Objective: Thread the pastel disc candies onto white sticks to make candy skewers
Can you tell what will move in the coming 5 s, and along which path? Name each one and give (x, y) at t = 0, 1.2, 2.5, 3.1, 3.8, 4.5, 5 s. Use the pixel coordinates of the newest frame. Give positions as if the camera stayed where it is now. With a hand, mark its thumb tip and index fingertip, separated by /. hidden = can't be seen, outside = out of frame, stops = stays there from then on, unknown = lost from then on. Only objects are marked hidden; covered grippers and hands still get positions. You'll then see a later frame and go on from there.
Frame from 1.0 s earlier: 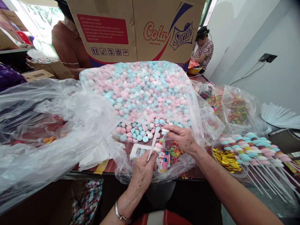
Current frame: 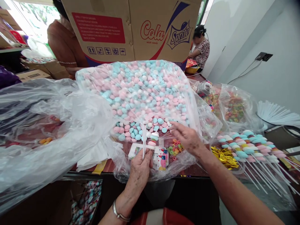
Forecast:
bunch of white sticks: (144, 141) (146, 142) (147, 144) (153, 144) stops
white stick candy skewer: (152, 142) (153, 143) (154, 145) (158, 147) (158, 148) stops
blue and white disc candy: (155, 136) (156, 136) (157, 137) (162, 140) (162, 140) (163, 142) (161, 144)
orange ring candy: hidden hidden hidden (165, 131) (165, 133) (165, 135) (162, 140)
left hand: (151, 151)/(151, 161) (153, 152)/(153, 160) (152, 152)/(154, 159) (155, 153)/(155, 164) stops
right hand: (172, 132)/(166, 127) (167, 145)/(165, 147) (168, 139)/(164, 140) (166, 131)/(168, 131) (166, 136)/(164, 132) (168, 136)/(165, 134) (162, 143)/(159, 140)

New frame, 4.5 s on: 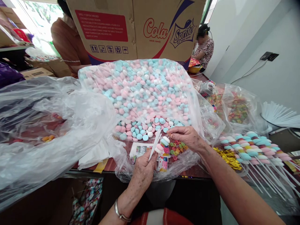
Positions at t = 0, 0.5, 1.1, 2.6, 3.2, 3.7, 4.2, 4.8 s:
bunch of white sticks: (155, 144) (155, 145) (139, 146) (148, 143) (152, 142) (152, 143) (145, 143) (144, 143)
white stick candy skewer: (160, 148) (159, 149) (149, 143) (155, 144) (158, 144) (157, 145) (157, 143) (213, 127)
blue and white disc candy: (165, 141) (162, 144) (150, 136) (158, 139) (161, 139) (159, 141) (158, 140) (214, 122)
orange ring candy: (167, 135) (164, 140) (151, 131) (160, 133) (162, 134) (160, 137) (159, 137) (216, 118)
pastel disc candy: hidden hidden hidden (165, 127) (165, 129) (160, 134) (161, 134) (218, 113)
left hand: (157, 154)/(155, 165) (158, 153)/(156, 166) (149, 150)/(150, 154) (154, 152)/(155, 161) (156, 151)/(156, 162) (156, 152)/(155, 164) (155, 151)/(153, 162) (158, 151)/(155, 150)
right hand: (169, 136)/(167, 133) (164, 143)/(160, 140) (166, 131)/(162, 131) (164, 128)/(166, 126) (166, 131)/(164, 125) (164, 137)/(156, 133) (163, 140)/(158, 130) (219, 119)/(218, 108)

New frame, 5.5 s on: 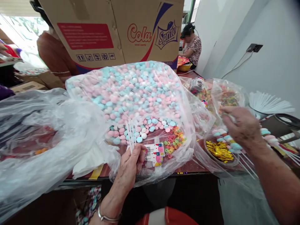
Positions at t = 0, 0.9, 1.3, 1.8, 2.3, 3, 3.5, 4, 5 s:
bunch of white sticks: (132, 136) (122, 145) (137, 142) (137, 142) (137, 143) (141, 143) (142, 144) stops
white stick candy skewer: hidden (135, 140) (146, 141) (147, 141) (148, 141) (151, 141) (151, 142) stops
left hand: (141, 143)/(145, 149) (136, 149)/(138, 149) (145, 150)/(147, 152) (145, 151)/(147, 152) (146, 152)/(147, 153) (147, 153)/(149, 153) (147, 152)/(151, 154) (148, 154)/(152, 157) (147, 153)/(151, 158)
right hand: (225, 116)/(217, 111) (141, 143)/(137, 143) (158, 133)/(154, 133) (164, 129)/(161, 127) (160, 131)/(157, 132) (160, 133)/(156, 133) (163, 137)/(157, 135) (160, 131)/(158, 126) (159, 135)/(153, 128)

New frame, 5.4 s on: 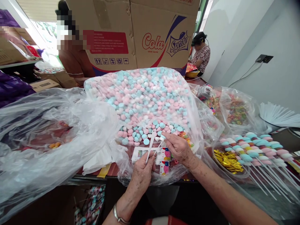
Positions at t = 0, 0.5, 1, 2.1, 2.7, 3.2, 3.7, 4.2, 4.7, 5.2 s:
blue and white disc candy: (163, 137) (158, 145) (156, 149) (160, 151) (159, 150) stops
red ring candy: hidden hidden hidden (170, 137) (164, 139) (160, 145) stops
right hand: (166, 141)/(160, 133) (160, 149)/(154, 141) (182, 140)/(178, 140) (170, 139)/(171, 137) (169, 143)/(164, 137) (171, 138)/(165, 133) (172, 138)/(168, 135) (175, 135)/(171, 135) (170, 134)/(168, 131) (168, 133)/(167, 129)

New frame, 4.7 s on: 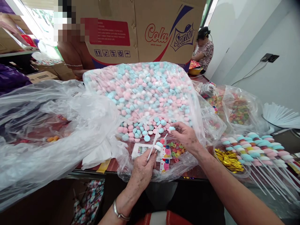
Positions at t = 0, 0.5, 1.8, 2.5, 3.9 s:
bunch of white sticks: (154, 143) (154, 144) (151, 143) (141, 141) (155, 146)
white stick candy skewer: (159, 146) (159, 146) (156, 145) (151, 141) (161, 146)
blue and white disc candy: (159, 146) (159, 146) (155, 147) (150, 143) (160, 148)
red ring candy: (162, 142) (162, 141) (157, 142) (152, 139) (162, 144)
blue and white disc candy: (172, 129) (169, 131) (159, 138) (153, 134) (165, 140)
left hand: (155, 153)/(158, 158) (156, 153)/(158, 157) (154, 152)/(155, 160) (150, 150)/(151, 154) (156, 154)/(158, 161)
right hand: (171, 131)/(169, 128) (170, 130)/(168, 126) (165, 138)/(158, 131) (170, 132)/(166, 131) (170, 131)/(169, 131)

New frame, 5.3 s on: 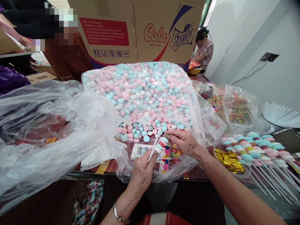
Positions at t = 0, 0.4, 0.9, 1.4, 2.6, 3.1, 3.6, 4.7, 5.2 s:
bunch of white sticks: (155, 145) (153, 146) (139, 143) (139, 143) (137, 143) (145, 143) (151, 142) (149, 142) (153, 139)
white stick candy skewer: (160, 146) (158, 148) (150, 141) (149, 141) (148, 141) (153, 142) (157, 144) (155, 144) (160, 140)
blue and white disc candy: (158, 148) (157, 150) (149, 145) (148, 145) (147, 144) (152, 145) (155, 147) (153, 148) (157, 147)
red ring candy: (161, 144) (159, 146) (150, 140) (150, 140) (149, 139) (154, 141) (158, 143) (156, 144) (159, 142)
blue and white disc candy: (164, 141) (161, 143) (151, 135) (151, 135) (150, 134) (155, 136) (160, 139) (158, 141) (161, 138)
green ring candy: (167, 136) (162, 139) (152, 131) (152, 131) (150, 129) (157, 131) (162, 134) (158, 139) (162, 134)
pastel disc candy: hidden hidden hidden hidden hidden (162, 129) (165, 129) (159, 136) (163, 130)
left hand: (155, 155)/(159, 158) (155, 154)/(157, 162) (149, 152)/(149, 154) (148, 151)/(149, 154) (149, 151)/(147, 151) (151, 152)/(153, 156) (154, 153)/(157, 158) (153, 152)/(155, 159) (157, 152)/(158, 160)
right hand: (170, 137)/(164, 135) (167, 143)/(158, 137) (162, 134)/(158, 133) (163, 132)/(159, 131) (154, 137)/(150, 137) (160, 130)/(160, 129) (165, 128)/(164, 126) (162, 139)/(156, 134) (165, 137)/(161, 122)

